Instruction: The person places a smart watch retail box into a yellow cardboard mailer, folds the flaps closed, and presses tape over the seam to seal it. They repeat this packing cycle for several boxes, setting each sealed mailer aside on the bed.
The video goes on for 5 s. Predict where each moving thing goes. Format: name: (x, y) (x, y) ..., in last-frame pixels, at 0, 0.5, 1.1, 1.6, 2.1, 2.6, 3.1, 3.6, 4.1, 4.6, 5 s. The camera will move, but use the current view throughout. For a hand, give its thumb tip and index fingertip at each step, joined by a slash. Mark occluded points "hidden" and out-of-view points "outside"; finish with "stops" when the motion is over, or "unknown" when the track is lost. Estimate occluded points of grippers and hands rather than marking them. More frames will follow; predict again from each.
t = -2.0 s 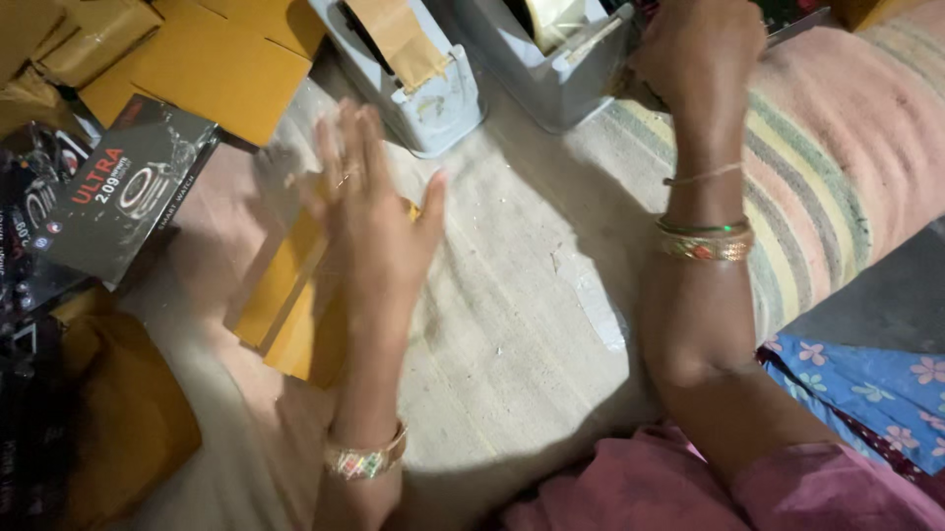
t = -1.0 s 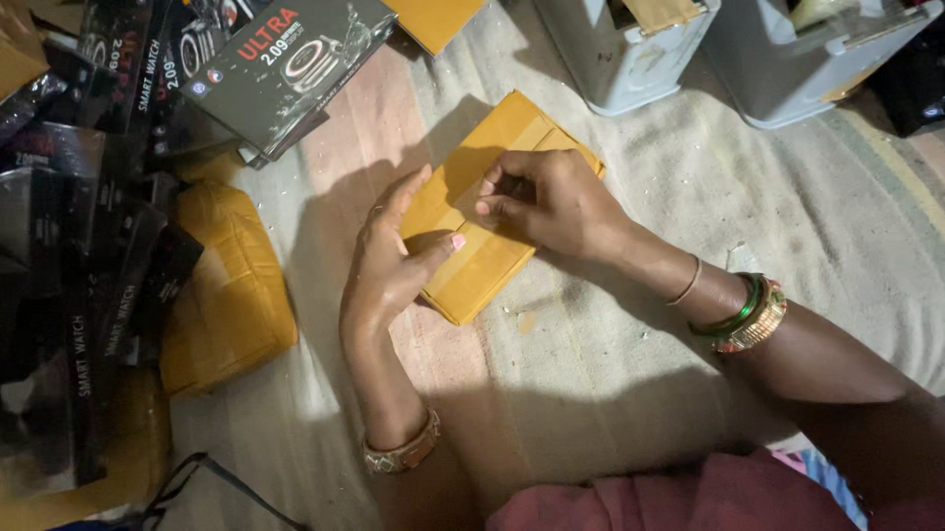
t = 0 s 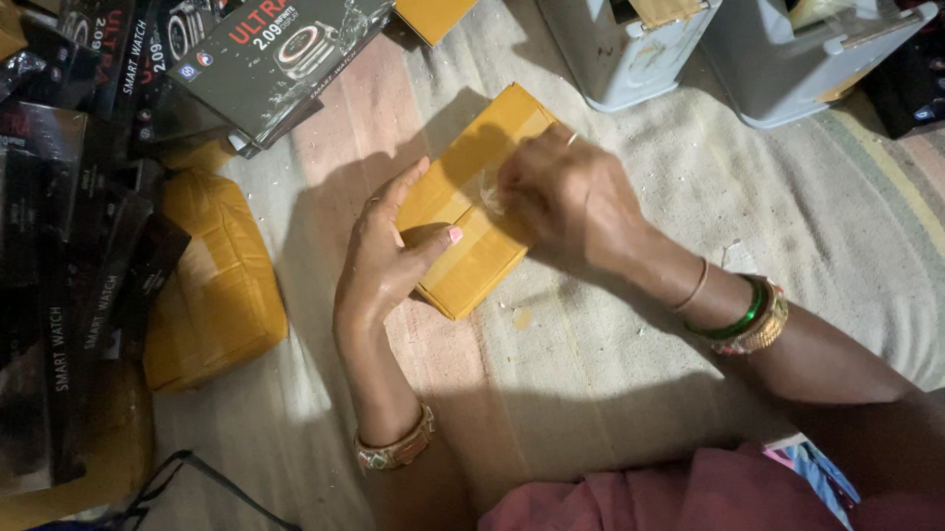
yellow cardboard mailer: (478, 202) (483, 202) (481, 203) (484, 199) (466, 205) (468, 208) (469, 193) (456, 198) (469, 194) (428, 139) (461, 204)
strip of clear tape: (489, 189) (483, 195) hidden hidden (478, 196) (480, 208) (471, 206) (462, 204) (453, 202) hidden hidden
left hand: (453, 231)/(423, 159) (455, 235)/(423, 162) (429, 250)/(417, 171) (443, 236)/(388, 174) (434, 271)/(393, 242) (435, 282)/(381, 221) (567, 199)/(431, 133) (573, 191)/(459, 88) (471, 248)/(364, 171) (395, 209)/(364, 171) (434, 241)/(424, 220)
right hand: (519, 190)/(515, 180) (466, 258)/(490, 159) (452, 259)/(470, 151) (431, 288)/(408, 198) (493, 147)/(521, 73) (513, 143)/(495, 82) (503, 128)/(487, 101) (497, 118)/(480, 91) (504, 118)/(483, 83) (530, 112)/(508, 28) (487, 218)/(456, 158)

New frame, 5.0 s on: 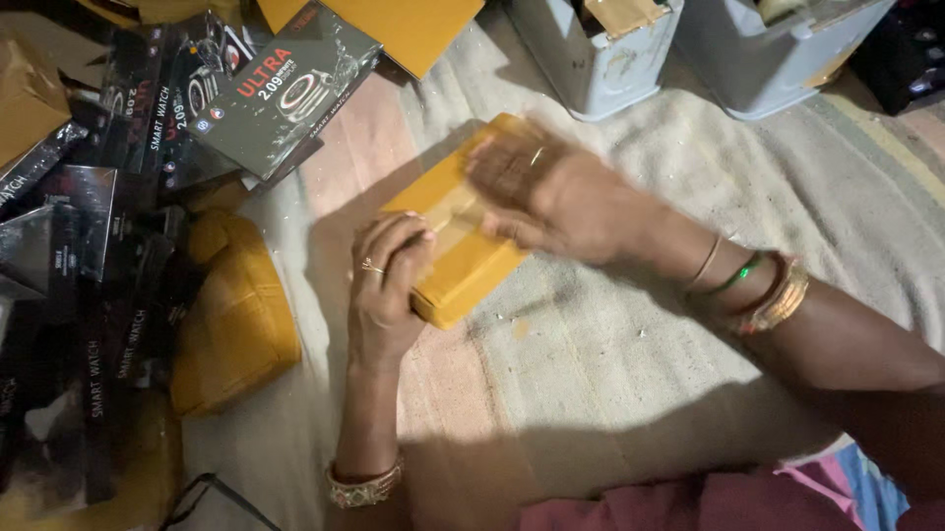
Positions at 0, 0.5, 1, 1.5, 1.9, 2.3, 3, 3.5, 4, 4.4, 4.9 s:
yellow cardboard mailer: (461, 221) (470, 231) (453, 181) (466, 212) (474, 215) (481, 207) (476, 202) (476, 204) (477, 203) (476, 203) (142, 85)
left hand: (439, 259)/(427, 240) (438, 257)/(439, 246) (432, 255)/(396, 231) (429, 242)/(426, 226) (429, 237)/(424, 218) (428, 236)/(421, 214) (411, 235)/(414, 218) (410, 234)/(412, 215) (411, 236)/(410, 217) (409, 236)/(409, 214) (83, 147)/(97, 113)
right hand: (482, 232)/(451, 178) (500, 185)/(491, 124) (553, 98)/(512, 67) (444, 252)/(445, 142) (503, 190)/(500, 86) (521, 179)/(508, 86) (513, 159)/(503, 91) (525, 158)/(505, 95) (526, 140)/(508, 97) (526, 152)/(509, 95) (556, 71)/(513, 91)

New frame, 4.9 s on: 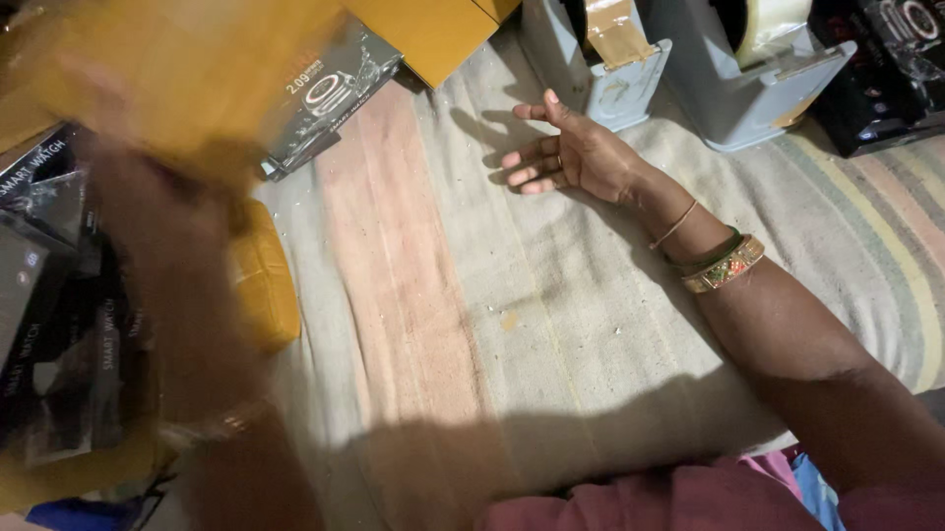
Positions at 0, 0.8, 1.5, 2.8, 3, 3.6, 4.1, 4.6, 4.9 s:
black Ultra smart watch box: (322, 89) (308, 91) (426, 116) (477, 183) (478, 186) (467, 175) (481, 182) (477, 198) (467, 206)
left hand: (126, 115)/(138, 88) (263, 130)/(289, 151) (324, 160)/(339, 155) (405, 199)/(391, 212) (405, 199)/(393, 212) (401, 193)/(392, 202) (405, 197)/(400, 196) outside outside
right hand: (556, 94)/(515, 110) (522, 154)/(509, 146) (577, 85)/(506, 112) (522, 180)/(566, 159) (530, 179)/(564, 156) (531, 160)/(539, 120) (526, 166)/(530, 146) (523, 160)/(523, 150) (513, 166)/(520, 157)

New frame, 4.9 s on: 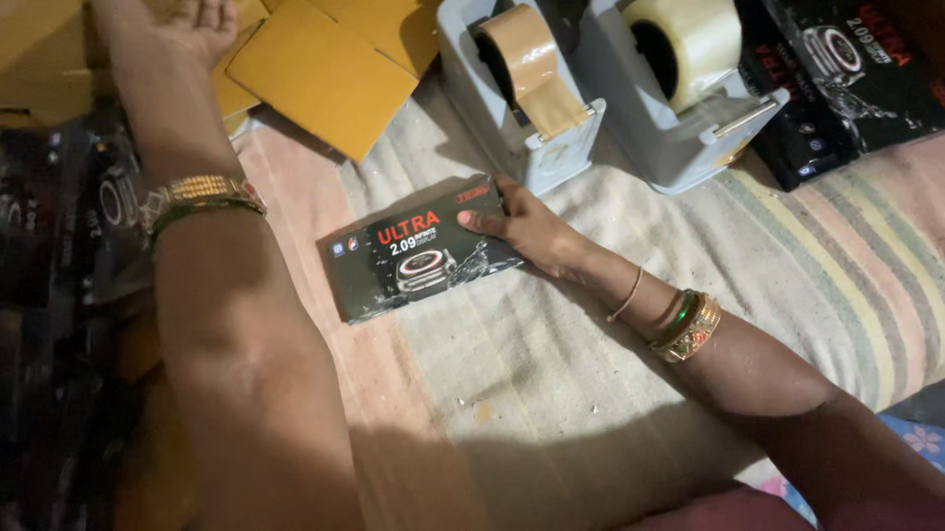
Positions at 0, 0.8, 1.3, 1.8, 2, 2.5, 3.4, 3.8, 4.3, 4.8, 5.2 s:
black Ultra smart watch box: (421, 248) (450, 181) (510, 117) (497, 122) (493, 160) (494, 209) (514, 184) (513, 189) (500, 209) (492, 199) (459, 232)
yellow cardboard mailer: (81, 52) (369, 295) (436, 260) (459, 287) (463, 295) (451, 290) (424, 282) (428, 274) (448, 266) (458, 268) (454, 261)
left hand: outside (230, 336)/(244, 323) (358, 242)/(334, 213) (468, 347)/(413, 248) (472, 349)/(395, 221) (399, 284)/(344, 217) (401, 322)/(359, 221) (425, 291)/(355, 220) (414, 297)/(379, 213) stops
right hand: (462, 215)/(467, 197) (491, 172)/(518, 107) (580, 97)/(634, 42) (580, 92)/(614, 41) (565, 117)/(589, 56) (538, 161)/(547, 87) (577, 133)/(593, 77) (566, 142)/(585, 77) (545, 160)/(553, 94) (553, 158)/(568, 102) (532, 223)/(485, 151)

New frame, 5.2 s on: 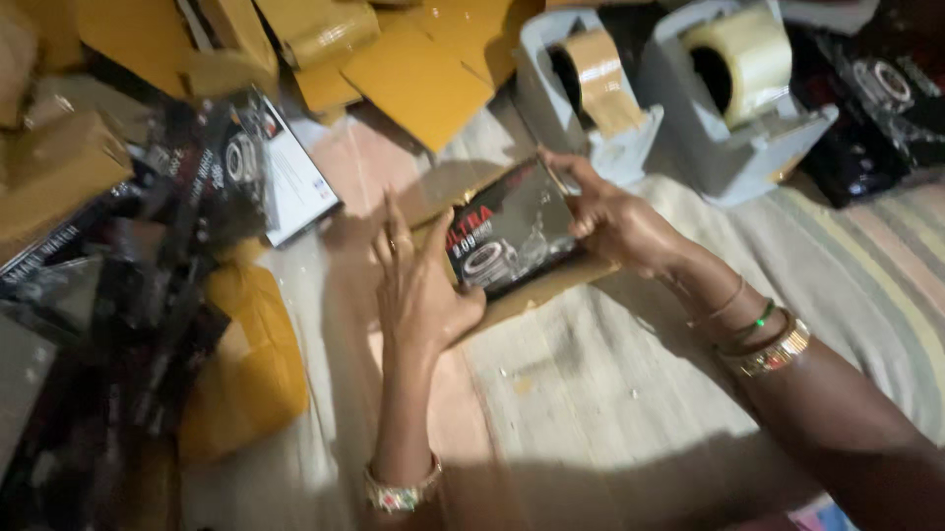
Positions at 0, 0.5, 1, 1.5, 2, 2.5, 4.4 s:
black Ultra smart watch box: (511, 230) (512, 251) (512, 240) (515, 251) (519, 242) (518, 240) (517, 233)
yellow cardboard mailer: (502, 258) (484, 258) (507, 265) (509, 265) (513, 264) (514, 260) (506, 216)
left hand: (464, 290)/(444, 207) (471, 293)/(459, 212) (464, 297)/(460, 226) (479, 296)/(462, 215) (511, 294)/(481, 205) (507, 293)/(470, 216) (456, 249)/(455, 235)
right hand: (580, 226)/(543, 160) (535, 270)/(524, 226) (591, 222)/(575, 157) (564, 250)/(574, 170) (581, 246)/(569, 174) (581, 246)/(558, 164) (564, 230)/(575, 193)

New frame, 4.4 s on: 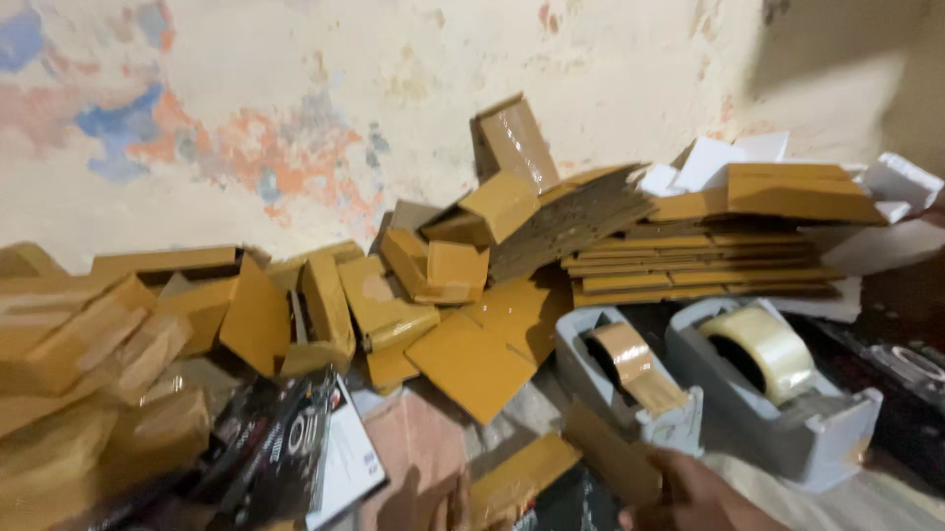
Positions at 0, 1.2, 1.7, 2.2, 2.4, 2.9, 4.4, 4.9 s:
black Ultra smart watch box: (569, 509) outside outside (565, 523) (558, 504) (559, 506) (555, 512) (557, 503)
yellow cardboard mailer: (554, 487) (556, 529) outside outside (551, 526) (552, 524) outside outside
left hand: (499, 530)/(497, 510) outside/(510, 513) outside/(513, 512) outside/(504, 496) outside/(504, 491) outside/(506, 496) outside/(495, 497) outside/(493, 493)
right hand: (624, 507)/(627, 460) (630, 496)/(650, 512) (624, 491)/(635, 494) (634, 485)/(623, 474) (625, 477)/(632, 478) (630, 481)/(645, 488) (645, 529)/(599, 471) (618, 512)/(606, 458)

